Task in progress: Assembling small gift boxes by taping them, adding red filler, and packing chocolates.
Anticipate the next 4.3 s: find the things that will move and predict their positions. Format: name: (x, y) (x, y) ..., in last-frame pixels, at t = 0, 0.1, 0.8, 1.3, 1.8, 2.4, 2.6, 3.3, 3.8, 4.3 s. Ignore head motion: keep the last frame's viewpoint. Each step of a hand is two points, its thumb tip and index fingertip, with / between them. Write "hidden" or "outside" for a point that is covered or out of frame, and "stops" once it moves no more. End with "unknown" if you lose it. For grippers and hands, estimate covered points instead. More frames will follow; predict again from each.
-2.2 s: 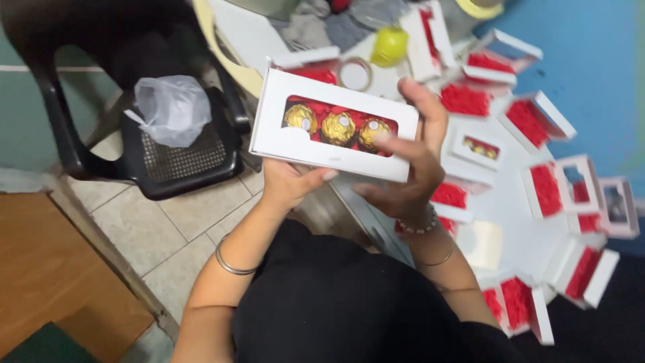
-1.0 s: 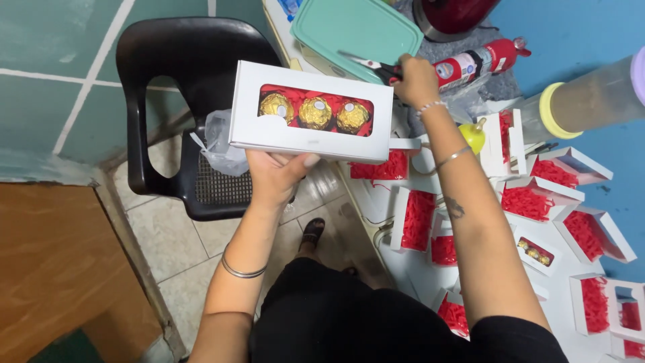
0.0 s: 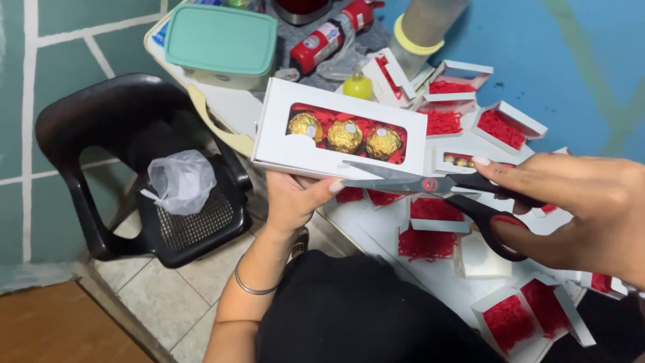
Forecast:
white window box with three chocolates: (341, 134) (356, 140) (401, 138) (406, 132) (405, 137) (400, 137) (402, 136) (411, 141) (413, 144) (413, 146)
scissors with black and red handles: (443, 187) (457, 193) (489, 202) (494, 200) (492, 205) (483, 205) (486, 203) (499, 211) (503, 217) (504, 223)
left hand: (339, 181)/(306, 126) (353, 185)/(322, 131) (396, 180)/(366, 117) (400, 177)/(354, 98) (398, 181)/(349, 99) (394, 183)/(337, 95) (395, 183)/(337, 91) (404, 188)/(344, 93) (406, 190)/(351, 100) (408, 191)/(349, 97)
right hand: (498, 211)/(480, 162) (510, 217)/(495, 173) (547, 235)/(536, 183) (554, 237)/(545, 184) (543, 248)/(543, 189) (532, 237)/(530, 187) (534, 236)/(535, 187) (551, 250)/(550, 199) (552, 258)/(553, 207) (553, 264)/(553, 212)

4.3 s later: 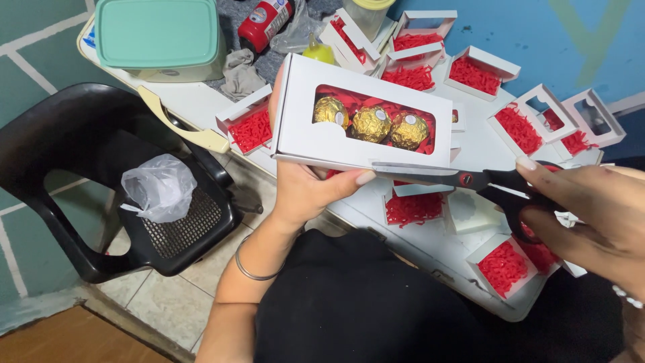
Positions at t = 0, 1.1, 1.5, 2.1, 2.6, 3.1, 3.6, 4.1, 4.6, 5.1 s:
white window box with three chocolates: (365, 119) (369, 127) (370, 131) (369, 131) (364, 125) (362, 121) (364, 124) (382, 135) (420, 140) (485, 168)
scissors with black and red handles: (477, 180) (486, 188) (480, 184) (452, 180) (446, 176) (446, 171) (455, 173) (483, 128) (511, 143) (578, 188)
left hand: (368, 169)/(286, 76) (370, 176)/(291, 85) (367, 181)/(290, 89) (367, 184)/(286, 89) (363, 180)/(300, 96) (363, 174)/(279, 81) (360, 181)/(309, 105) (371, 182)/(312, 103) (376, 182)/(350, 125) (447, 239)/(450, 195)
right hand: (530, 215)/(524, 162) (534, 225)/(538, 174) (529, 224)/(529, 163) (501, 207)/(495, 152) (497, 199)/(489, 149) (502, 196)/(491, 147) (504, 217)/(491, 149) (462, 190)/(499, 109) (457, 208)/(513, 131) (514, 239)/(583, 158)

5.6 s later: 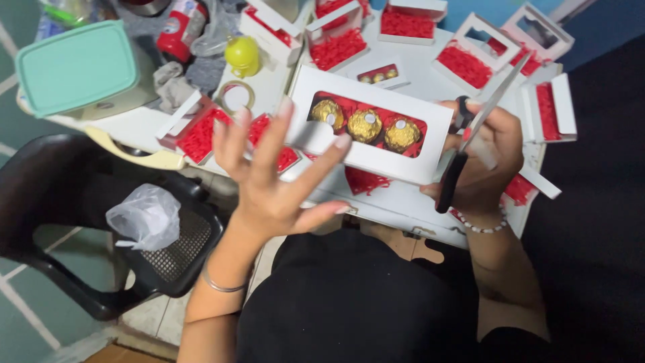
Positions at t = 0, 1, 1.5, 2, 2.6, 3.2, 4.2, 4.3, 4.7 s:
white window box with three chocolates: (368, 126) (503, 117) (484, 125) (478, 123) stops
white window box with three chocolates: (378, 75) (378, 75) (378, 75) (378, 75) (378, 75) (378, 75) (380, 73) (378, 76) (411, 58)
scissors with black and red handles: (467, 136) (556, 227) (526, 256) (498, 205) (469, 163) (461, 196) (490, 225) (493, 222) (537, 139)
left hand: (351, 219)/(350, 149) (464, 141)/(508, 89) (457, 136)/(495, 104) (453, 92)/(460, 84) (452, 128)/(451, 130) (303, 268)/(304, 270) (376, 97)/(370, 59) (371, 102)/(367, 54) (389, 82)/(406, 31)
right hand: (422, 193)/(471, 112) (524, 241)/(572, 222) (502, 268)/(527, 251) (495, 221)/(520, 203) (481, 176)/(492, 153) (461, 216)/(474, 189) (478, 242)/(499, 223) (478, 239)/(501, 221) (513, 154)/(516, 145)

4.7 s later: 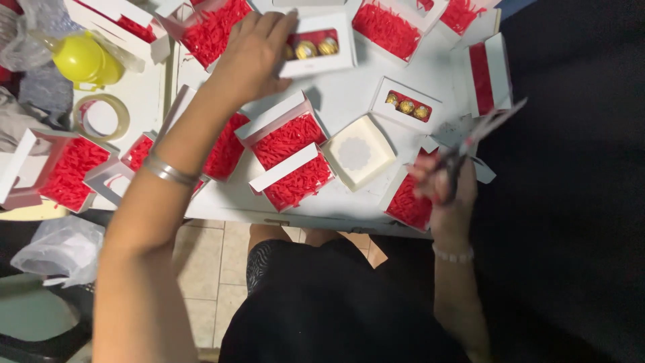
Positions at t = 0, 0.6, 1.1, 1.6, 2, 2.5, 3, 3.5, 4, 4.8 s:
white window box with three chocolates: (307, 46) (358, 156) (348, 204) (337, 222) (328, 220) (322, 212) (325, 212) (304, 269) (298, 288) (297, 306)
scissors with black and red handles: (461, 151) (466, 139) (467, 178) (462, 192) (451, 186) (447, 178) (452, 185) (466, 226) (439, 327) (438, 352)
left hand: (287, 82)/(289, 13) (321, 210)/(362, 165) (349, 276)/(342, 265) (337, 297)/(331, 280) (329, 300)/(324, 289) (322, 298)/(320, 280) (314, 302)/(305, 267) (292, 314)/(287, 309) (285, 334)/(282, 330) (309, 350)/(313, 356)
right hand: (433, 174)/(439, 155) (415, 184)/(412, 143) (414, 225)/(411, 172) (404, 243)/(405, 186) (397, 233)/(391, 183) (394, 222)/(385, 182) (403, 229)/(407, 182) (421, 282)/(419, 209) (343, 331)/(414, 287) (341, 348)/(406, 320)

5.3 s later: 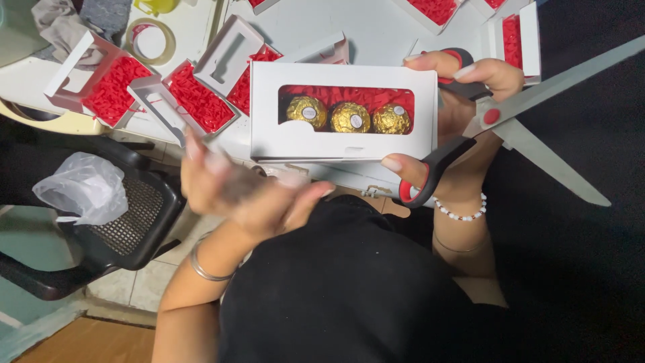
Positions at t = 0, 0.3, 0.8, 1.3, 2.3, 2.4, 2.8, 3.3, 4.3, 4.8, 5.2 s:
white window box with three chocolates: (344, 112) (332, 115) (311, 122) (314, 138) (300, 143) (307, 140) (313, 137) (307, 139) (308, 148) (323, 143) (311, 141)
scissors with black and red handles: (488, 119) (468, 123) (476, 112) (434, 178) (408, 176) (408, 175) (408, 174) (410, 173) (421, 89) (441, 91) (423, 89)
left hand: (336, 179)/(310, 182) (330, 158)/(227, 85) (322, 165)/(235, 112) (323, 184)/(269, 115) (308, 191)/(200, 121) (312, 191)/(227, 122) (320, 187)/(268, 115) (313, 188)/(223, 121) (312, 191)/(248, 120) (285, 195)/(241, 138) (274, 190)/(242, 141)
right hand: (385, 158)/(458, 85) (375, 158)/(442, 87) (417, 177)/(476, 77) (448, 232)/(454, 163) (463, 173)/(426, 147) (469, 171)/(427, 147) (473, 169)/(426, 143) (402, 211)/(423, 142) (394, 160)/(378, 104) (407, 158)/(398, 105) (401, 161)/(385, 100)

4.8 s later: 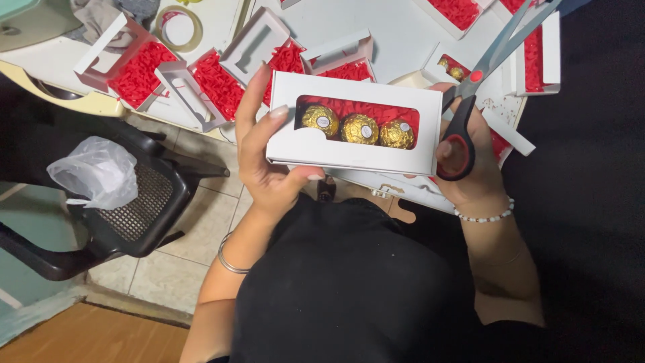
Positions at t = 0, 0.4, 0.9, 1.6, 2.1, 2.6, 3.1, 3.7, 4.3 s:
white window box with three chocolates: (356, 124) (345, 122) (345, 118) (352, 122) (348, 120) (353, 122) (354, 124) (353, 128) (362, 143)
scissors with black and red handles: (474, 81) (458, 77) (463, 91) (463, 101) (459, 97) (462, 101) (467, 102) (465, 110) (500, 149)
left hand: (317, 172)/(280, 111) (306, 167)/(279, 116) (299, 157)/(268, 101) (314, 154)/(273, 119) (314, 157)/(270, 121) (323, 169)/(276, 127) (356, 164)/(356, 160) (349, 167)/(360, 166) (356, 183)/(353, 183)
right hand: (438, 143)/(427, 96) (434, 144)/(414, 90) (427, 165)/(412, 93) (423, 164)/(408, 101) (429, 167)/(412, 94) (419, 163)/(419, 99) (422, 161)/(424, 92) (431, 177)/(417, 101) (406, 187)/(467, 109)

